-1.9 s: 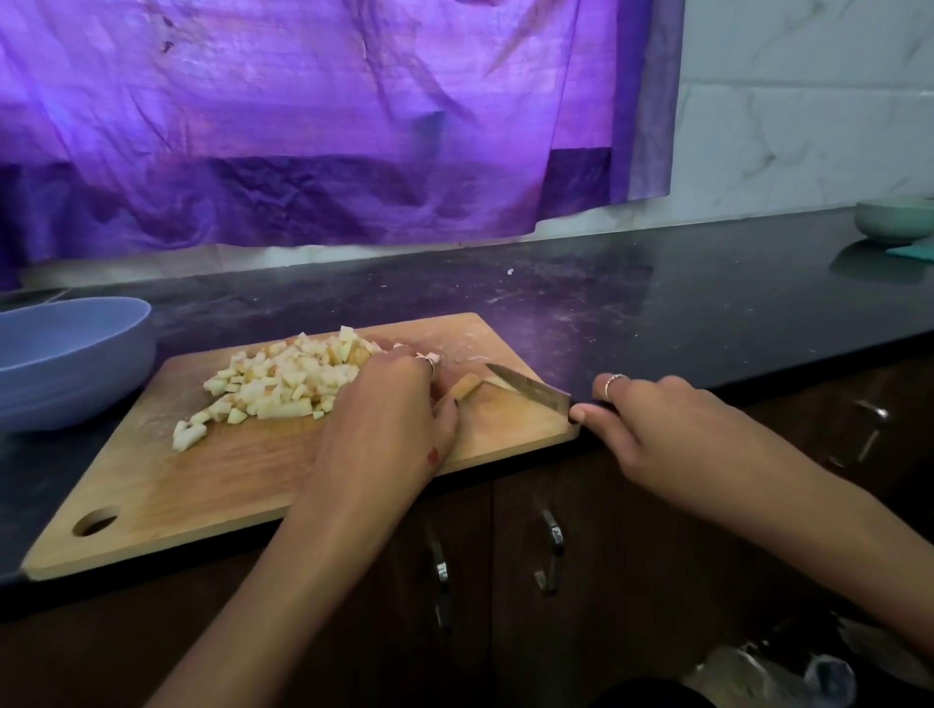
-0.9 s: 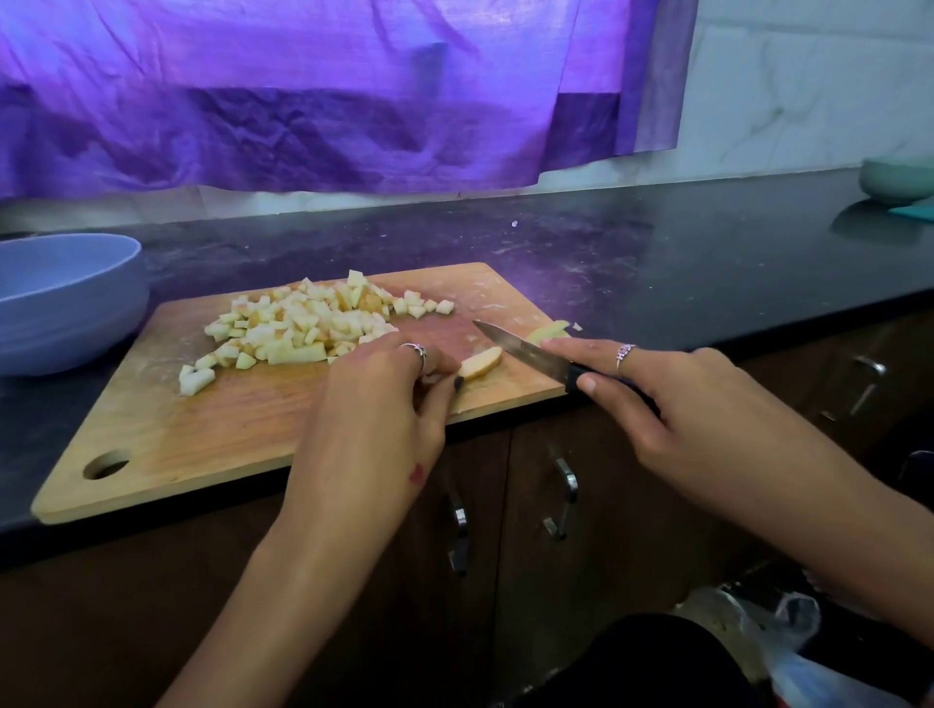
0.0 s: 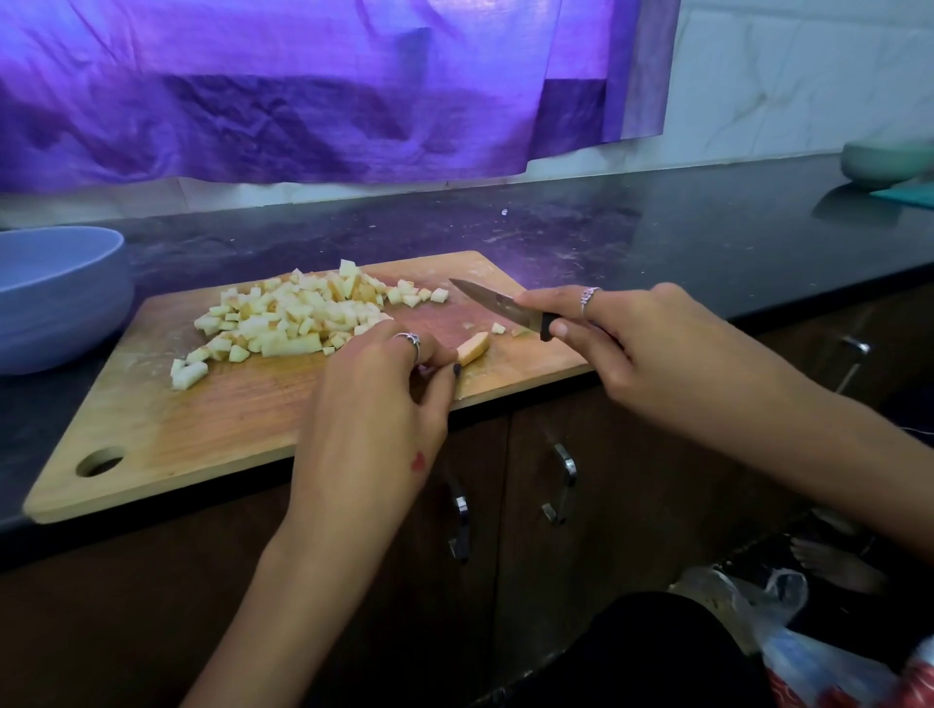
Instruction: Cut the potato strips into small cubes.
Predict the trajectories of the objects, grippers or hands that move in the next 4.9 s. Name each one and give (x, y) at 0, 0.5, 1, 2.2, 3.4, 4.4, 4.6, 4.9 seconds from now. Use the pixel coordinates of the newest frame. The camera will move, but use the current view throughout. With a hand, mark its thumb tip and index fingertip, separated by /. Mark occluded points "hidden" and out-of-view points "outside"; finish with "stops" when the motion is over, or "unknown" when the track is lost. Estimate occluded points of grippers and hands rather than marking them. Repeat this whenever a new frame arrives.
small black-handled knife: (536, 320) (534, 347) (526, 340) (510, 355) (526, 359) (465, 347) (501, 325) (508, 371)
potato strip with brown skin: (471, 349) (470, 351) (469, 350) (466, 355) (466, 351) (461, 354) (462, 354) (447, 362)
left hand: (449, 357)/(455, 362) (454, 355)/(464, 350) (453, 354)/(459, 351) (455, 353)/(463, 352) (453, 350)/(459, 359) (453, 350)/(463, 340) (457, 345)/(458, 340) (454, 353)/(453, 348)
right hand: (546, 322)/(499, 288) (547, 337)/(493, 317) (538, 338)/(491, 302) (523, 350)/(472, 323) (535, 353)/(486, 327) (495, 353)/(440, 318) (512, 319)/(467, 282) (522, 357)/(467, 325)

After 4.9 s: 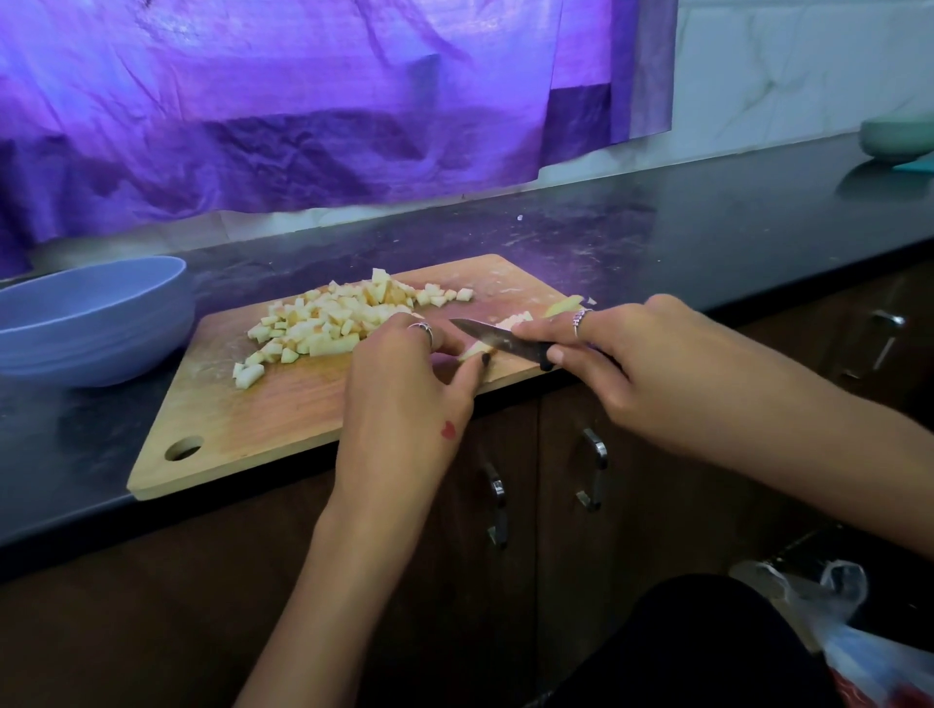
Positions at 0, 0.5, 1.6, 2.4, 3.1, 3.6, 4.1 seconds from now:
small black-handled knife: (533, 350) (503, 344) (521, 337) (505, 328) (516, 354) (572, 245) (632, 257)
potato strip with brown skin: (476, 350) (479, 348) (476, 349) (477, 350) (481, 357) (501, 331) hidden
left hand: (482, 340)/(480, 337) (474, 345)/(479, 348) (467, 338)/(465, 345) (473, 337)/(475, 348) (475, 339)/(482, 349) (454, 314)/(458, 291) (492, 287)/(479, 241)
right hand: (545, 336)/(493, 311) (512, 342)/(460, 310) (539, 333)/(493, 304) (518, 333)/(473, 301) (524, 348)/(477, 330) (587, 253)/(549, 227) (655, 268)/(624, 245)

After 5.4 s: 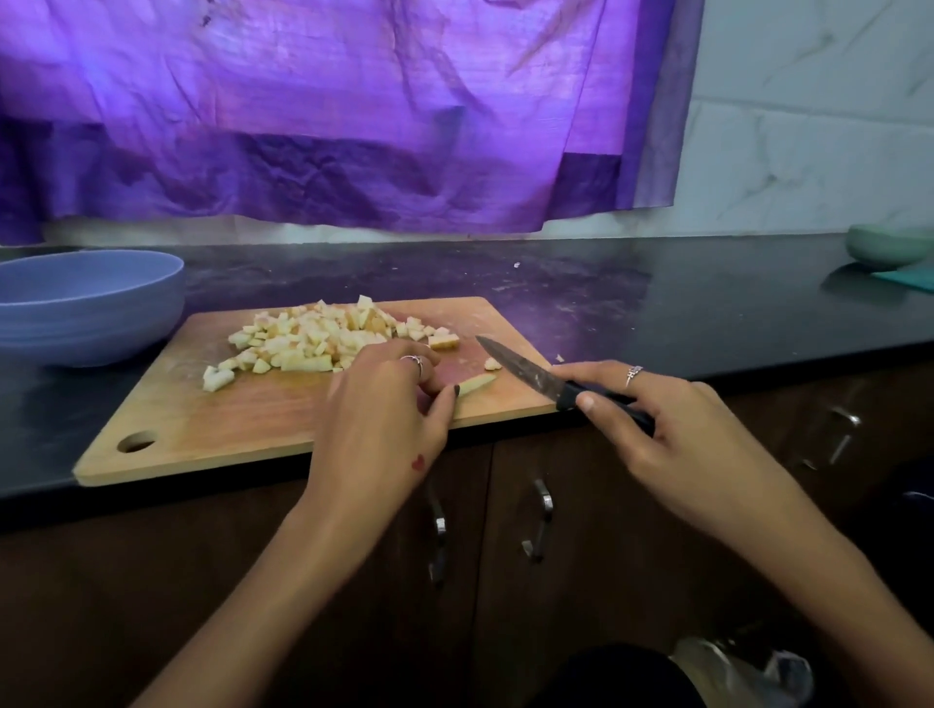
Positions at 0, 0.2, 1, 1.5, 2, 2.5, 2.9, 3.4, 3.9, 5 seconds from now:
small black-handled knife: (558, 390) (543, 395) (525, 387) (538, 367) (540, 388) (512, 367) (515, 392) (516, 380) (512, 395) (521, 375)
left hand: (451, 385)/(440, 410) (451, 386)/(440, 413) (452, 381)/(446, 409) (453, 377)/(444, 400) (454, 374)/(440, 395) (454, 372)/(442, 390) (455, 373)/(446, 391) (452, 373)/(441, 392) (456, 368)/(443, 393) (449, 377)/(438, 377)
right hand: (580, 396)/(544, 370) (562, 399)/(528, 376) (532, 389)/(497, 369) (549, 371)/(568, 382) (546, 367)/(579, 416) (511, 353)/(534, 358) (514, 383)/(546, 412) (512, 362)/(539, 389) (515, 379)/(551, 420) (517, 367)/(545, 395)

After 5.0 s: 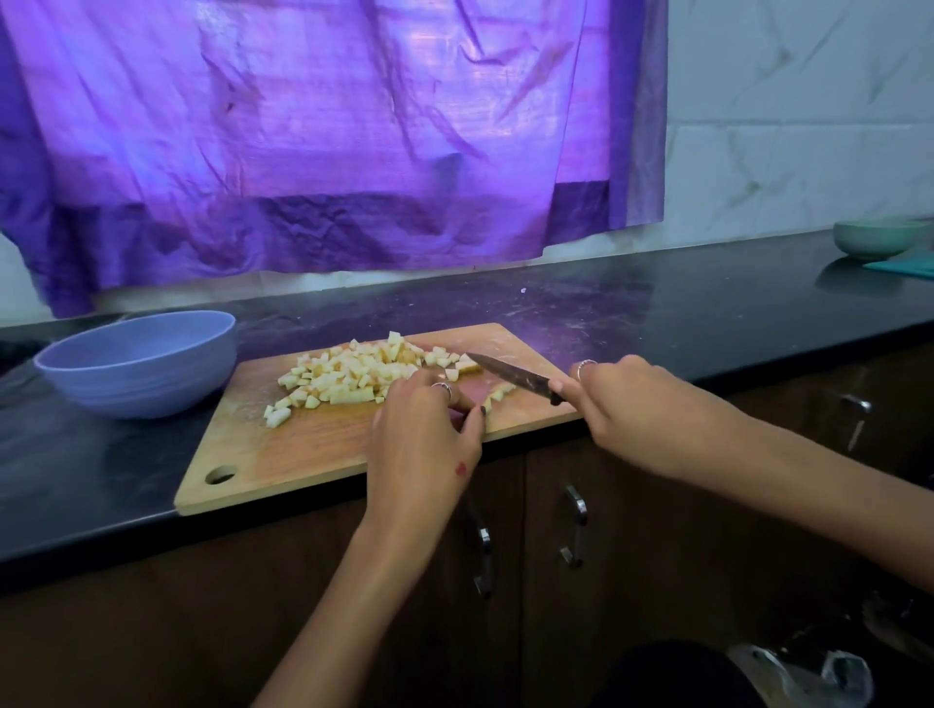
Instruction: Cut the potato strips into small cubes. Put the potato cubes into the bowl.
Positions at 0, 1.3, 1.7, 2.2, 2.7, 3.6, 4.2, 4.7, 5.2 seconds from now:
small black-handled knife: (547, 387) (585, 387) (522, 355) (528, 375) (598, 328) (572, 346) stops
thin pale potato strip: (489, 403) (506, 393) hidden hidden hidden hidden hidden hidden hidden
pile of potato cubes: (352, 371) (352, 371) (352, 371) (352, 371) (352, 371) (352, 371) (352, 371) (377, 357) (388, 365)
left hand: (482, 395)/(471, 397) (449, 365)/(439, 358) (375, 364)/(360, 346) (384, 376)/(349, 353) (384, 379)/(346, 363) (389, 383)/(343, 348) unknown
right hand: (543, 380)/(570, 403) (591, 380)/(610, 395) (517, 344)/(519, 360) (535, 376)/(526, 378) (617, 340)/(604, 327) (587, 341)/(594, 338) (487, 407)/(463, 415) (402, 296)/(383, 317) (373, 313)/(359, 343)

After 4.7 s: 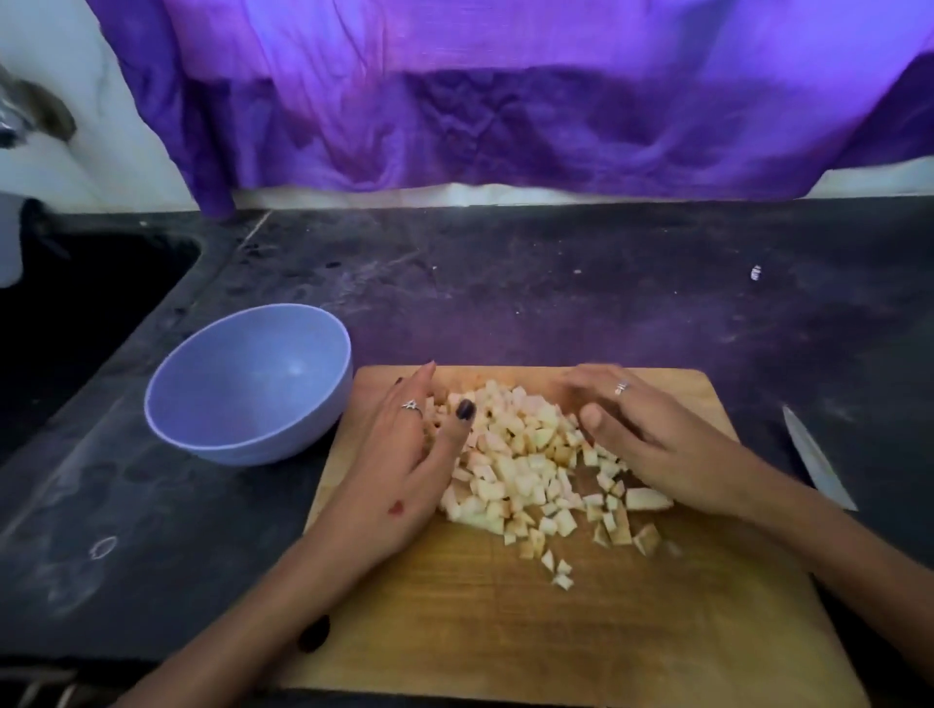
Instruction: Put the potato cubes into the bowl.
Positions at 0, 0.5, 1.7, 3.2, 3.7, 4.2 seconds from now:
pile of potato cubes: (517, 460) (531, 490) (508, 495) (279, 420) stops
left hand: (471, 405)/(438, 354) (477, 399)/(506, 434) (95, 322)/(133, 306) (158, 339)/(174, 333) (164, 390)/(171, 357) (161, 392)/(150, 370)
right hand: (577, 407)/(537, 386) (525, 449)/(498, 404) (450, 461)/(463, 422) (249, 316)/(241, 337) (256, 352)/(210, 369) (352, 371)/(307, 349)

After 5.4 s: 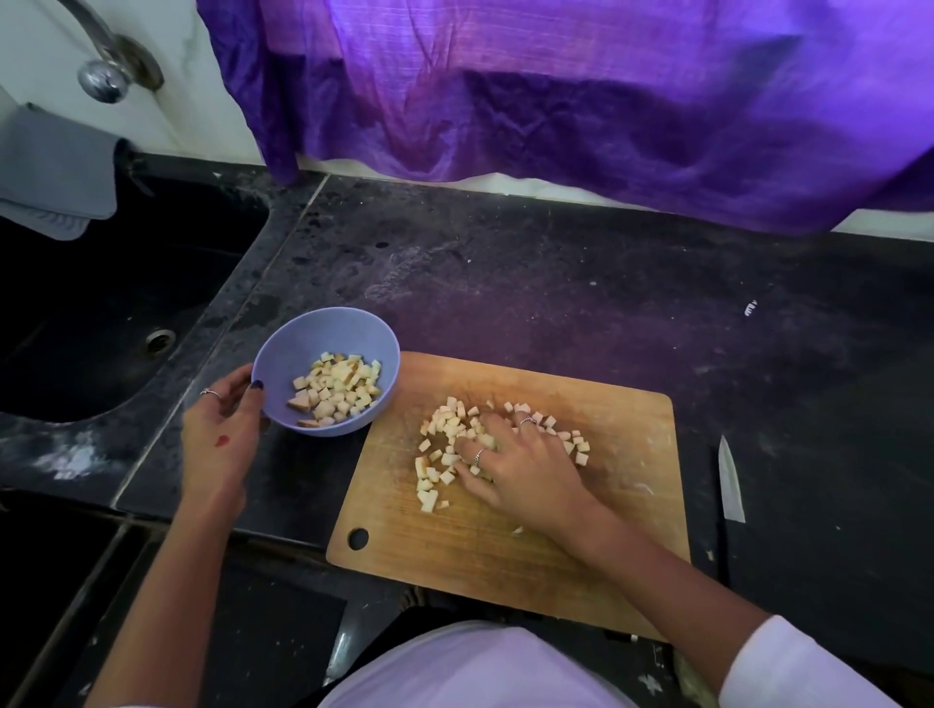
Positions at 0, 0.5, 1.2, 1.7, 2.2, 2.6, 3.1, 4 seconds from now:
pile of potato cubes: (337, 388) (494, 447) (336, 385) (324, 399) (324, 399) (439, 456) (430, 457) (410, 335)
right hand: (460, 465)/(469, 450) (499, 382)/(487, 397) (317, 340)/(318, 341) (284, 364)/(290, 383) (494, 515)/(540, 403) (406, 499)/(403, 433) (408, 468)/(412, 453) (367, 294)/(372, 319)

